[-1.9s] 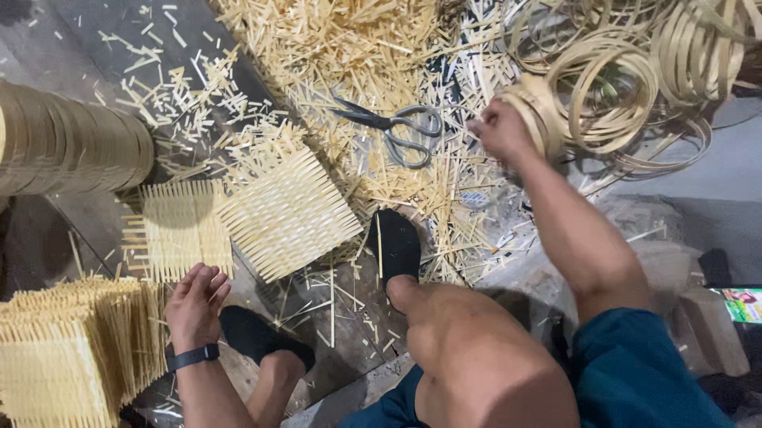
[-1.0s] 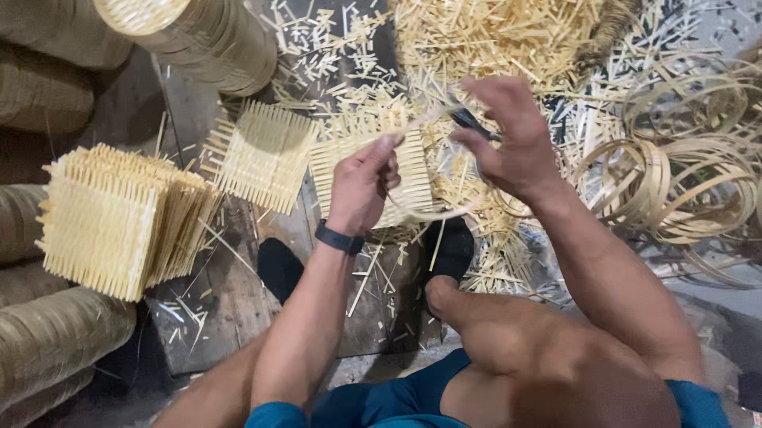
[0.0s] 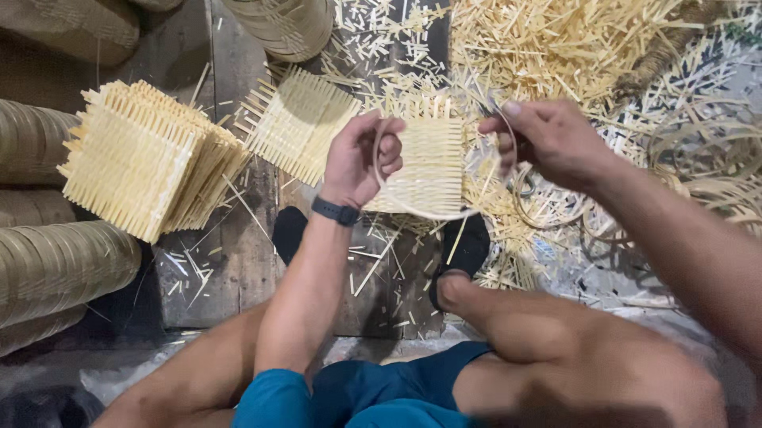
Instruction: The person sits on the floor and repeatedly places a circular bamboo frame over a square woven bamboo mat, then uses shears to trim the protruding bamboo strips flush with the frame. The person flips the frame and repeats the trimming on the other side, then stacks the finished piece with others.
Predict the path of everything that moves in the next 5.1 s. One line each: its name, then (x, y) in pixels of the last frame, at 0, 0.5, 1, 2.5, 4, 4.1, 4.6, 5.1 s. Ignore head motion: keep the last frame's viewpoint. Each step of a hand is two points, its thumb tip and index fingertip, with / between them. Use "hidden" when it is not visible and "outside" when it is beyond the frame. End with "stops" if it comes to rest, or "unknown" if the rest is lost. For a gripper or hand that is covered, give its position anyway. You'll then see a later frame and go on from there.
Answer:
woven bamboo mat: (419, 164) (419, 164) (419, 164) (419, 164) (439, 158) (428, 167) (410, 173) (404, 180)
thin bamboo hoop: (444, 160) (427, 168) (400, 172) (405, 169) (427, 171) (421, 176) (409, 180) (408, 186)
left hand: (372, 113)/(396, 128) (373, 108)/(367, 136) (359, 164)/(354, 161) (370, 163)/(365, 161) (417, 126)/(416, 126) (411, 131)/(412, 132) (404, 135)/(397, 147) (403, 132)/(392, 133)
right hand: (508, 105)/(490, 136) (466, 102)/(478, 148) (440, 162)/(445, 154) (446, 164)/(452, 159) (432, 179)/(439, 192) (431, 146)/(437, 137) (423, 136)/(428, 149) (417, 129)/(424, 136)

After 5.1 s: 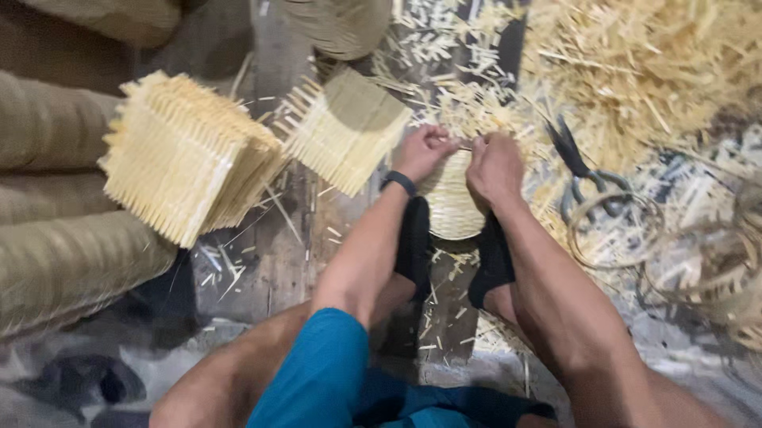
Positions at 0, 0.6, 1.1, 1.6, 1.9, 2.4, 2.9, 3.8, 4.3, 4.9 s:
large metal shears: (582, 175) (582, 175) (582, 175) (582, 175) (579, 180) (547, 206) (530, 183) (530, 176) (543, 179) (527, 167)
woven bamboo mat: (455, 196) (461, 195) (483, 180) hidden hidden hidden hidden hidden hidden hidden
thin bamboo hoop: (456, 194) (461, 193) (480, 180) (450, 201) (455, 189) (469, 186) (482, 192) (485, 184) (484, 187) (479, 182)
round dark wooden mold with block handle: hidden hidden (475, 165) (450, 200) (456, 188) (471, 185) (483, 192) (487, 185) (486, 188) (480, 183)
left hand: (461, 134)/(448, 132) (435, 155)/(424, 155) (458, 203)/(472, 194) (471, 219)/(429, 181) (462, 208)/(449, 165) (473, 203)/(473, 163) (470, 214)/(489, 177) (498, 212)/(476, 160) (477, 220)/(486, 162) (481, 214)/(491, 165)
right hand: (477, 135)/(484, 141) (450, 143)/(458, 138) (609, 232)/(621, 214) (583, 222)/(620, 203) (576, 226)/(602, 209) (544, 221)/(569, 208) (538, 200)/(570, 187) (549, 194)/(572, 195) (553, 194)/(571, 189) (555, 185)/(569, 180)

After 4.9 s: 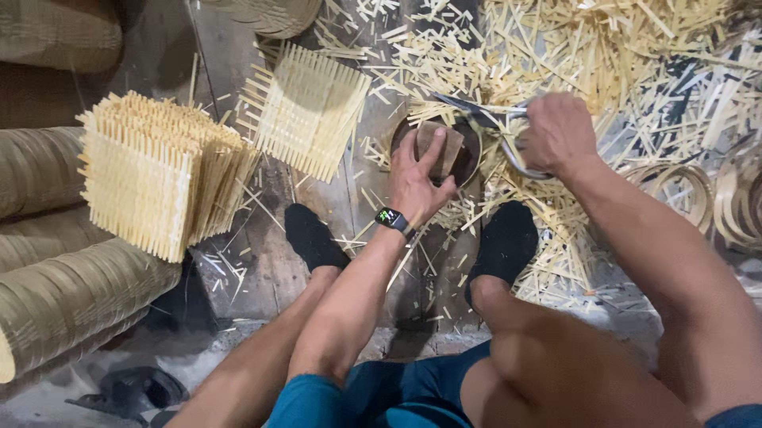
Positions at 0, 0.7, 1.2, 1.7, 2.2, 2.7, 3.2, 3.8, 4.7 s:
large metal shears: (494, 119) (495, 122) (491, 119) (544, 108) (585, 99) stops
thin bamboo hoop: (437, 150) (435, 151) (433, 149) (437, 150) (446, 151) (450, 154) (451, 156) (446, 156) (433, 156)
round dark wooden mold with block handle: (438, 150) (437, 152) (434, 150) (437, 151) (445, 154) (449, 156) (452, 159) (445, 156) (467, 168)
left hand: (448, 182)/(443, 130) (430, 174)/(456, 132) (439, 183)/(422, 118) (437, 188)/(434, 121) (427, 117)/(420, 103) (440, 112)/(437, 107) (412, 161)/(410, 164) (423, 188)/(429, 192) (398, 143)/(380, 147)
right hand: (533, 131)/(548, 121) (529, 139)/(552, 133) (530, 131)/(548, 125) (552, 131)/(572, 120) (508, 161)/(519, 169) (483, 135)/(486, 137) (490, 170)/(490, 175) (483, 174)/(485, 181) (478, 174)/(466, 161)

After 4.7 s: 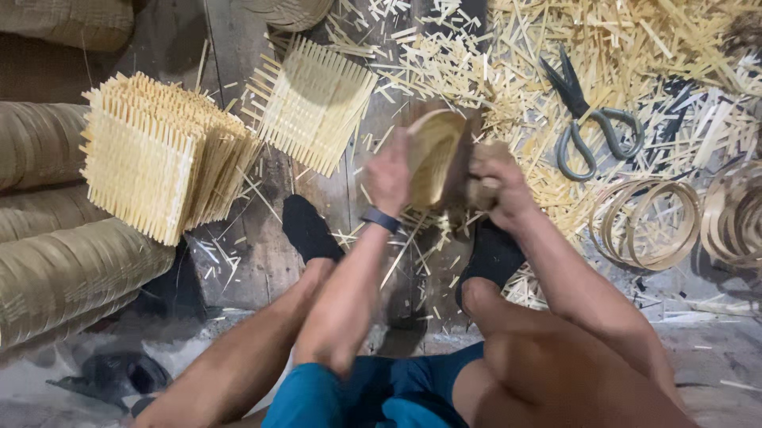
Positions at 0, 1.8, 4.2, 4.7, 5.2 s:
woven bamboo mat: (314, 103) (314, 103) (314, 103) (310, 96) (431, 146)
round dark wooden mold with block handle: (467, 169) (544, 144) (431, 154) (432, 154) hidden
right hand: (477, 175)/(465, 162) (528, 155)/(572, 113) (467, 175)/(464, 185) (472, 176)/(469, 183) (481, 152)/(484, 148)

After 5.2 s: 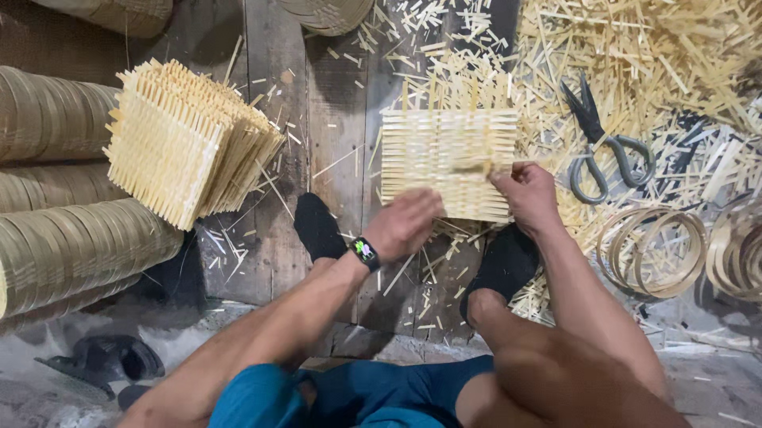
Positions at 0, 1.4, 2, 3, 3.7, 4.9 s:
woven bamboo mat: (448, 163) (455, 178) stops
thin bamboo hoop: (649, 247) (676, 254) (562, 263) (474, 243) (444, 183) (449, 189)
left hand: (430, 227)/(442, 206) (377, 156)/(336, 131) (473, 157)/(496, 157) (414, 152)/(423, 155) (402, 168)/(397, 160) (409, 168)/(404, 164)
right hand: (494, 174)/(497, 171) (642, 262)/(644, 277) (555, 301)/(573, 272) (554, 202)/(553, 197) (497, 172)/(502, 165) (501, 178)/(508, 174)

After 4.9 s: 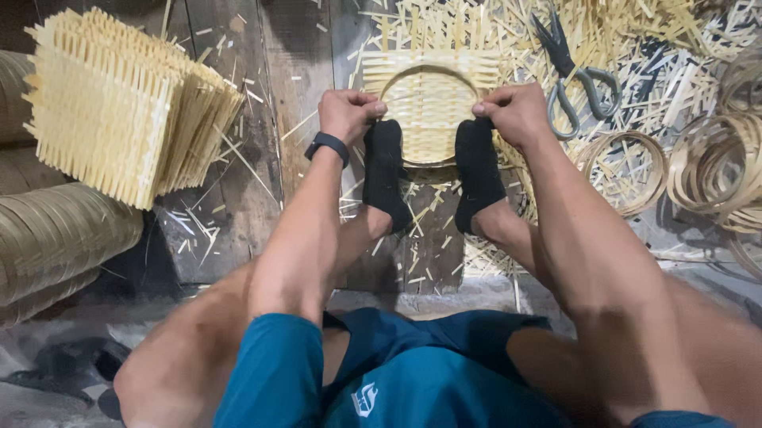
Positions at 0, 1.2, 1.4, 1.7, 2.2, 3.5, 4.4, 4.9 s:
large metal shears: (569, 74) (569, 74) (569, 74) (569, 74) (569, 74) (515, 86) (506, 67) (518, 68)
thin bamboo hoop: (430, 114) (433, 96) (428, 100) (426, 101) (438, 92) (447, 82) stops
left hand: (381, 103)/(375, 100) (431, 33)/(423, 44) (420, 40)/(414, 51) (390, 22)/(394, 38) (411, 118)/(423, 108) (455, 115)/(452, 61) (432, 105)/(468, 68) (444, 119)/(435, 47)
right hand: (478, 105)/(484, 100) (450, 27)/(457, 34) (447, 37)/(450, 54) (518, 4)/(498, 21) (592, 122)/(605, 110) (509, 112)/(543, 95) (520, 90)/(536, 79) (519, 93)/(544, 85)

